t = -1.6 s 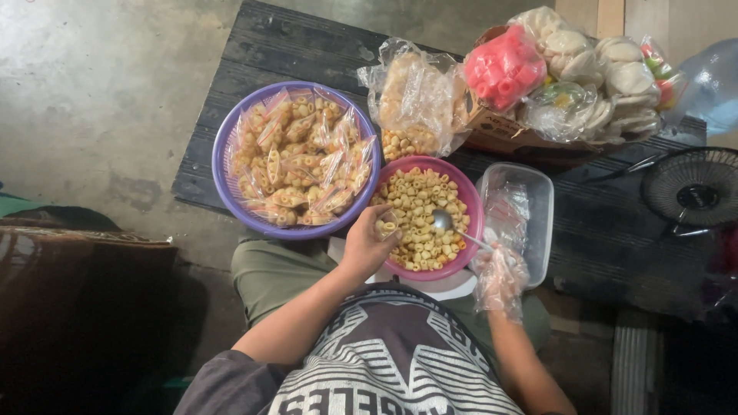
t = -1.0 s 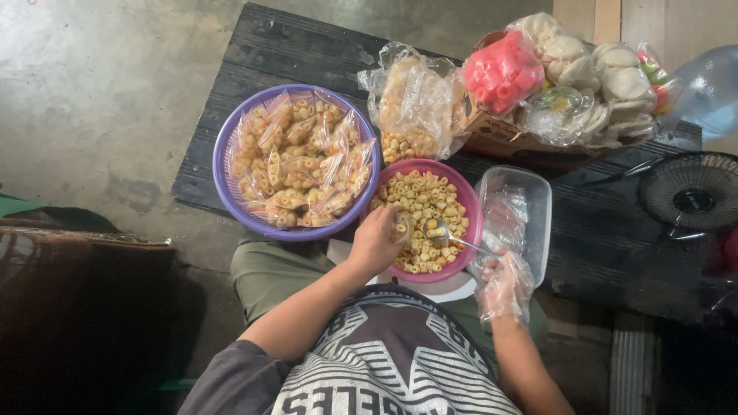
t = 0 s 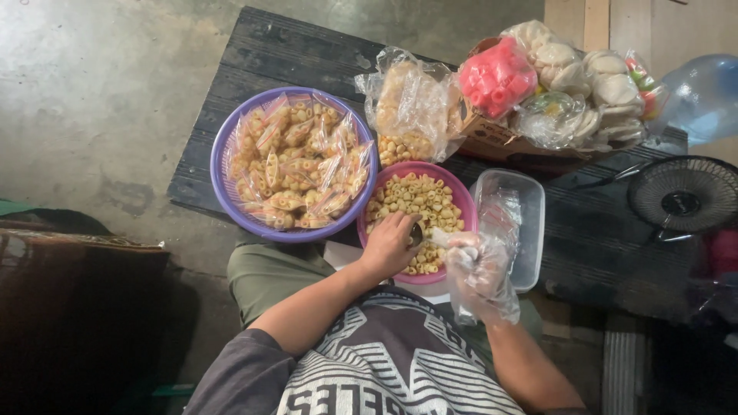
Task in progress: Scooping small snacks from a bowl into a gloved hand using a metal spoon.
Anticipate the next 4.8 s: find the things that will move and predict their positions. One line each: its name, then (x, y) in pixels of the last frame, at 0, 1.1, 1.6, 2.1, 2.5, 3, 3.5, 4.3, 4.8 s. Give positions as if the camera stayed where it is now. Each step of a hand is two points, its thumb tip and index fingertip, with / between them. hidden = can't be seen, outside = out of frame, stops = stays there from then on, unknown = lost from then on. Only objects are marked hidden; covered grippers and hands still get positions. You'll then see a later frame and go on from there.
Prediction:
metal spoon: (431, 237) (447, 244) (449, 243) (446, 244) (445, 218) (419, 225) stops
small clear plastic snack bag: (412, 235) (394, 219) (394, 227) (404, 236) (402, 232) (399, 227) (416, 242) (419, 249) (422, 251)
left hand: (418, 249)/(419, 217) (395, 215)/(394, 199) (408, 244)/(403, 210) (408, 254)/(411, 218) (415, 247)/(408, 212) (410, 234)/(406, 202) (419, 266)/(429, 225) (422, 267)/(418, 248) (424, 271)/(416, 256)
right hand: (444, 257)/(447, 242) (484, 259)/(479, 254) (503, 256)/(487, 253) (485, 246)/(482, 241) (471, 259)/(480, 250) (431, 264)/(429, 259) (443, 251)/(440, 243) (430, 257)/(426, 247) (438, 252)/(438, 244)

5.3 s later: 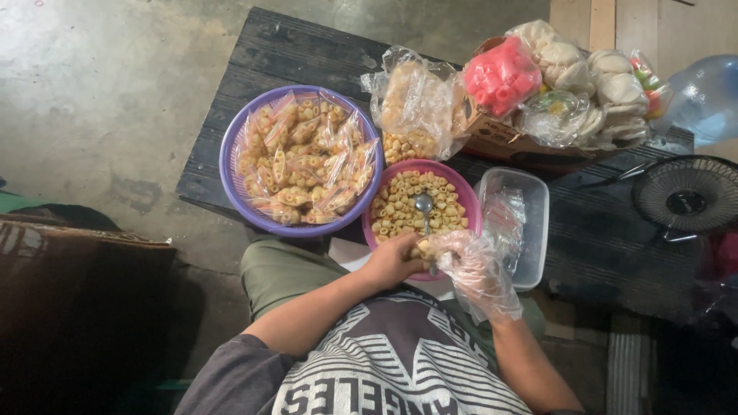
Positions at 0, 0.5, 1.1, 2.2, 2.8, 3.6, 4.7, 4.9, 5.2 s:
small clear plastic snack bag: (424, 249) (421, 260) (425, 259) (263, 157) (260, 147) hidden hidden hidden hidden
left hand: (427, 267)/(421, 247) (422, 238)/(420, 237) (418, 253)/(420, 247) (234, 163)/(242, 173) (244, 140)/(239, 136) (348, 187)/(338, 172) (400, 243)/(401, 235) (402, 244)/(402, 235) (406, 248)/(407, 237)
right hand: (446, 252)/(440, 248) (427, 261)/(427, 249) (434, 249)/(434, 238) (464, 256)/(466, 232) (461, 254)/(461, 236) (503, 217)/(512, 213) (499, 234)/(503, 236) (508, 237)/(516, 233) (517, 231)/(515, 229)

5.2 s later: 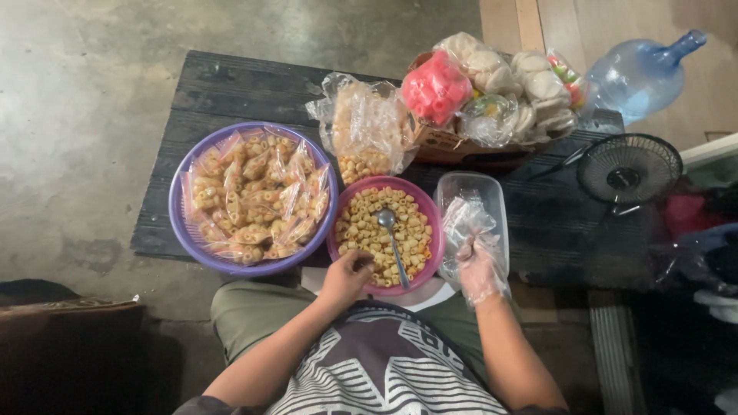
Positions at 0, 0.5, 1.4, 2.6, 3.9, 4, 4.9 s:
small clear plastic snack bag: (464, 221) (414, 237) (400, 246) (393, 243) (395, 246) stops
left hand: (372, 268)/(372, 256) (404, 247)/(398, 236) (400, 268)/(399, 262) (402, 268)/(405, 266) (403, 275)/(398, 266) (405, 275)/(399, 267) (406, 272)/(401, 272)
right hand: (474, 233)/(472, 232) (430, 244)/(428, 236) (411, 260)/(415, 249) (400, 271)/(403, 259) (408, 267)/(409, 256) (410, 266)/(414, 257) (414, 261)/(411, 262)

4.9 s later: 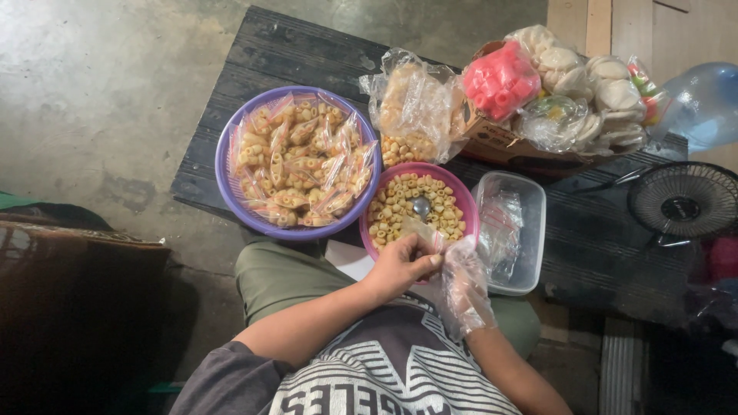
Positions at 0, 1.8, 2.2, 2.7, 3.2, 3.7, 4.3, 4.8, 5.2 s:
small clear plastic snack bag: (424, 236) (416, 232) (432, 242) (433, 249) (425, 252) (425, 261) (439, 256) (434, 265) (432, 267)
left hand: (442, 260)/(436, 259) (432, 264)/(427, 259) (433, 260)/(430, 260) (424, 247)/(425, 251) (421, 239)/(413, 244) (428, 243)/(421, 249) (427, 263)/(442, 232) (435, 257)/(440, 247) (432, 254)/(437, 246)
right hand: (438, 253)/(434, 254) (430, 257)/(428, 256) (430, 250)/(431, 250) (438, 247)/(442, 244) (424, 264)/(433, 248) (434, 268)/(435, 258) (427, 255)/(430, 252) (427, 262)/(425, 258) (426, 272)/(424, 265)

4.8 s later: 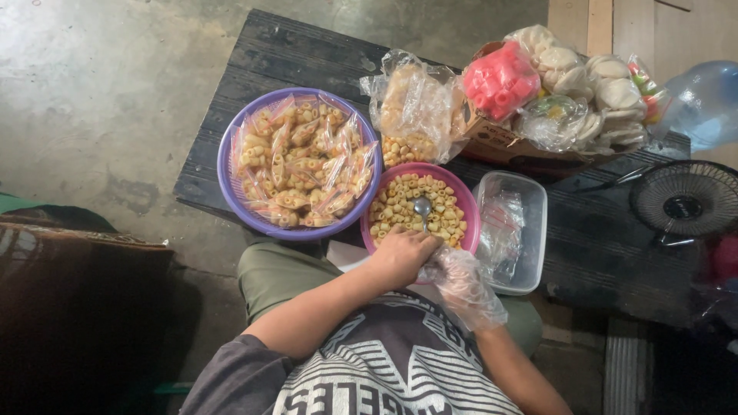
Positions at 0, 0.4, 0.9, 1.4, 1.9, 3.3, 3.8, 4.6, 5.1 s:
metal spoon: (423, 214) (423, 214) (423, 214) (423, 214) (423, 214) (423, 214) (423, 214) (461, 224) (456, 236)
small clear plastic snack bag: (431, 265) (430, 268) (428, 266) (429, 263) (429, 261) (423, 240) (419, 235) (404, 226) (401, 230)
left hand: (432, 257)/(437, 247) (429, 254)/(433, 246) (432, 270)/(432, 249) (426, 268)/(431, 249) (420, 262)/(430, 243) (420, 253)/(418, 230) (426, 253)/(414, 223) (417, 239)/(404, 216) (416, 244)/(403, 223)
right hand: (425, 262)/(423, 258) (425, 273)/(422, 266) (424, 275)/(428, 262) (419, 270)/(423, 253) (425, 274)/(428, 251) (422, 263)/(428, 260) (444, 253)/(445, 247) (492, 233)/(492, 228) (504, 243)/(496, 243)

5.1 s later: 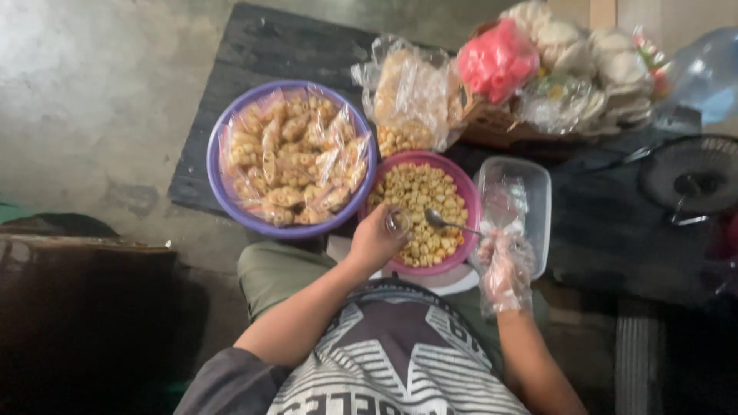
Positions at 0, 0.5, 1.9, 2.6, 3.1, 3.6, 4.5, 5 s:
left hand: (411, 236)/(397, 215) (406, 237)/(395, 210) (407, 247)/(400, 217) (405, 242)/(396, 212) (404, 240)/(395, 214) (403, 243)/(402, 218) (403, 238)/(395, 209) (395, 236)/(394, 209)
right hand: (503, 231)/(495, 231) (493, 241)/(500, 237) (489, 247)/(491, 238) (484, 240)/(478, 236) (492, 239)/(488, 236) (507, 233)/(499, 233) (482, 239)/(479, 235) (484, 243)/(482, 239)

